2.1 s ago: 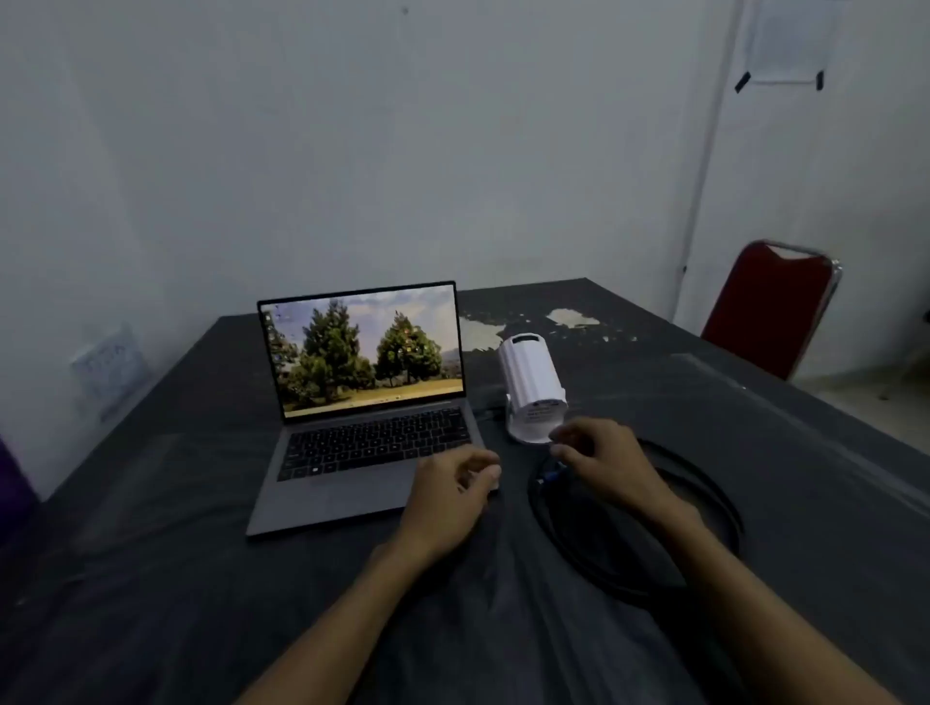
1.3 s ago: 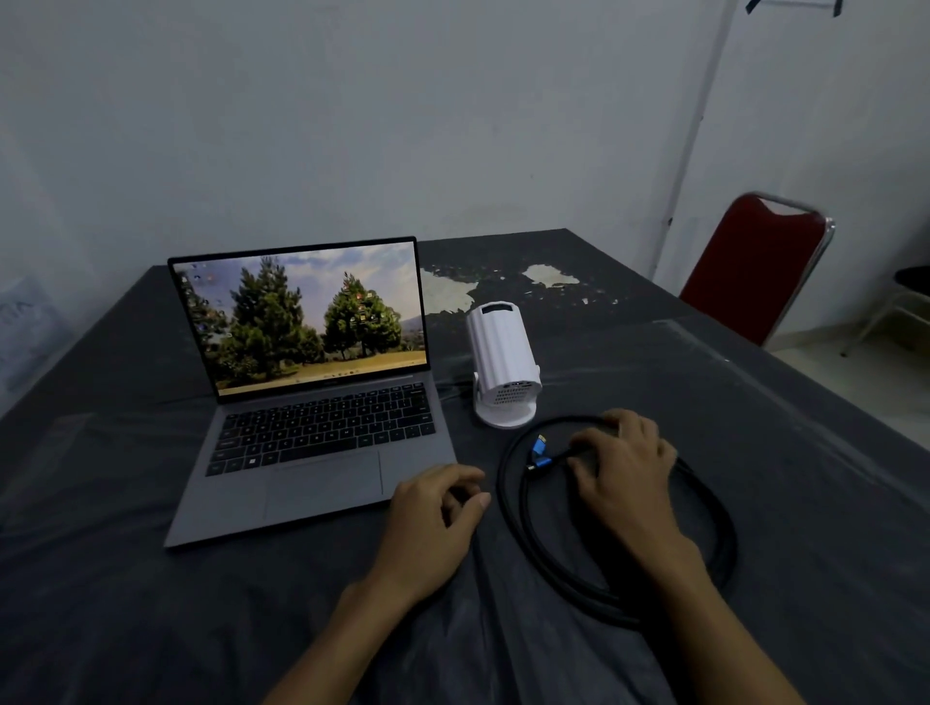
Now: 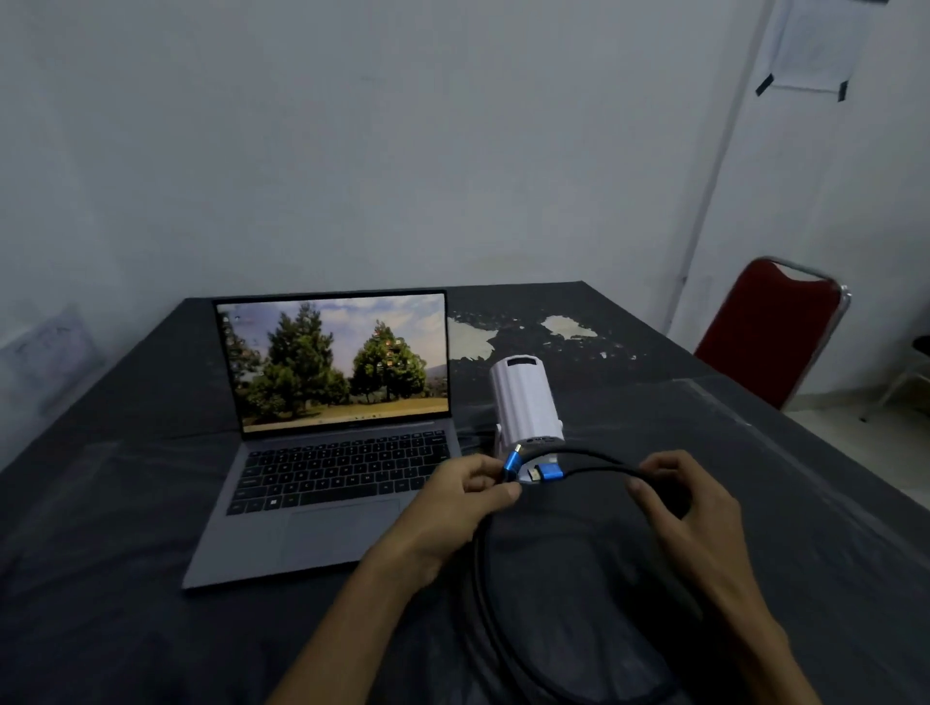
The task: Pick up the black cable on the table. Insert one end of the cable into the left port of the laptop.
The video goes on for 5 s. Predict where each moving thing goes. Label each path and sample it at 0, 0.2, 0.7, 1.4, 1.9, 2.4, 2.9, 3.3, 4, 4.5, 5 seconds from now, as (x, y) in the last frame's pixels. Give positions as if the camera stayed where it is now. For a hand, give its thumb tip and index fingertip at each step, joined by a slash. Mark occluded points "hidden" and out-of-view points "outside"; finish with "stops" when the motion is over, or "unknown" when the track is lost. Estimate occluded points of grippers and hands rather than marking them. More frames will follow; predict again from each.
black cable with blue connectors: (501, 640) (456, 651) (236, 584) (68, 436) (77, 427) (89, 413) (99, 392) (110, 391) (111, 385) stops
left hand: (517, 489)/(521, 481) (474, 479)/(468, 490) (164, 383)/(181, 419) (167, 477)/(163, 475) (202, 503)/(181, 486) (184, 476)/(176, 478) (198, 487)/(185, 473) (203, 496)/(199, 474) (206, 483)/(203, 469) (210, 479)/(215, 466) (212, 477)/(222, 468)
right hand: (631, 484)/(639, 477) (576, 470)/(583, 461) (438, 392)/(440, 362) (390, 529)/(389, 493) (400, 524)/(403, 488) (405, 526)/(408, 489) (403, 521)/(406, 493) (414, 515)/(423, 488) (412, 515)/(429, 485) (411, 514)/(428, 484) (412, 506)/(428, 480)

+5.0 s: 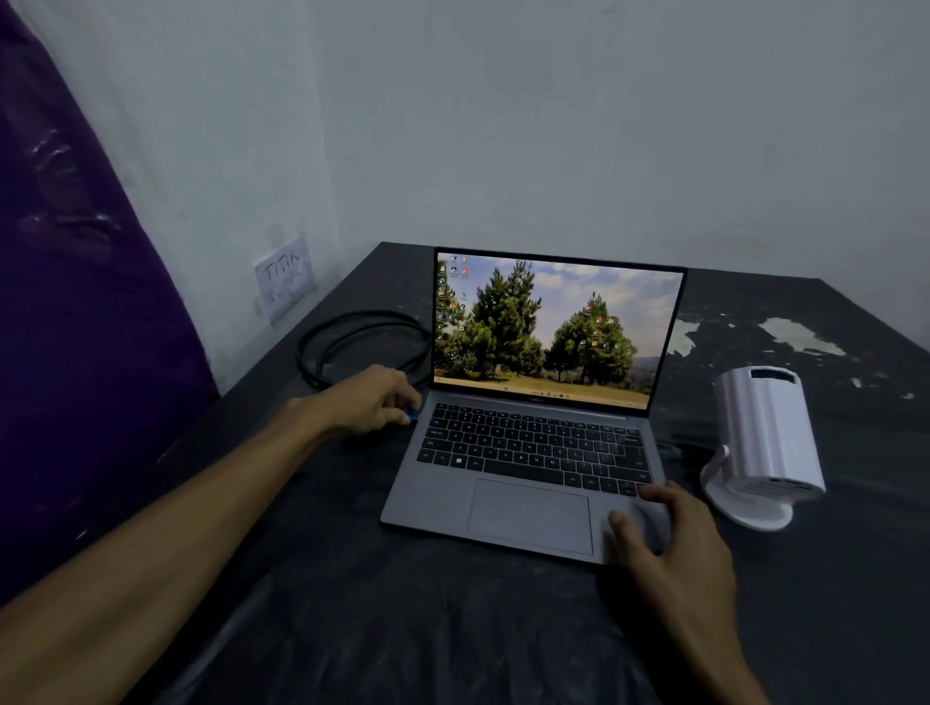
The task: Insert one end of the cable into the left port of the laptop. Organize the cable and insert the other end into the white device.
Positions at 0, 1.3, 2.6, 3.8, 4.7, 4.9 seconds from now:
black cable with blue connectors: (349, 317) (341, 319) (367, 261) (508, 300) (662, 265) (697, 266)
left hand: (404, 420)/(412, 413) (389, 353)/(381, 346) (263, 319)/(283, 347) (424, 430)/(405, 385) (300, 396)/(307, 407) (322, 425)/(324, 428)
right hand: (612, 516)/(635, 492) (614, 519)/(627, 503) (396, 400)/(381, 404) (511, 292)/(495, 295) (659, 282)/(645, 277) (697, 280)/(687, 272)

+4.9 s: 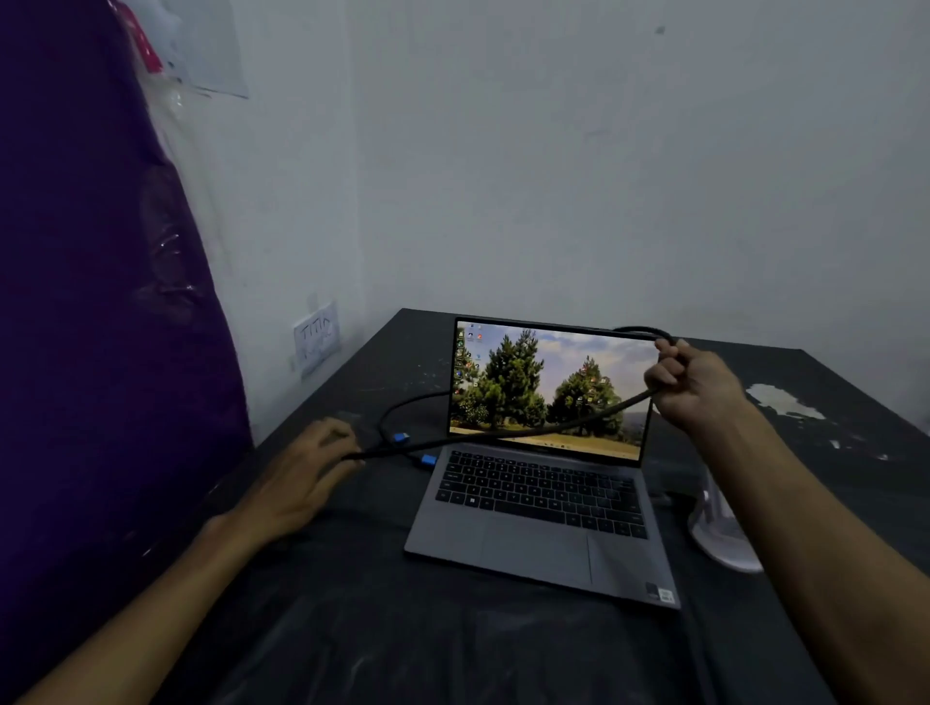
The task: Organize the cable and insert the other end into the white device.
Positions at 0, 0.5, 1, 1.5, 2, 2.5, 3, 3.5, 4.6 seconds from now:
black cable with blue connectors: (666, 337) (721, 334) (860, 463) (849, 494) (852, 510) (917, 575) (891, 548) (885, 541) (877, 533)
left hand: (360, 460)/(360, 464) (559, 498)/(541, 502) (648, 564)/(636, 566) (669, 516)/(675, 522) (688, 521)/(683, 501) (759, 562)/(780, 563) (767, 551)/(786, 548) (768, 545)/(793, 553) (771, 544)/(785, 556)
right hand: (671, 348)/(662, 342) (697, 390)/(690, 387) (898, 521)/(911, 521) (880, 577)/(889, 569) (849, 578)/(899, 556) (790, 481)/(781, 475) (777, 478)/(754, 476) (775, 480)/(753, 477) (774, 486)/(751, 483)

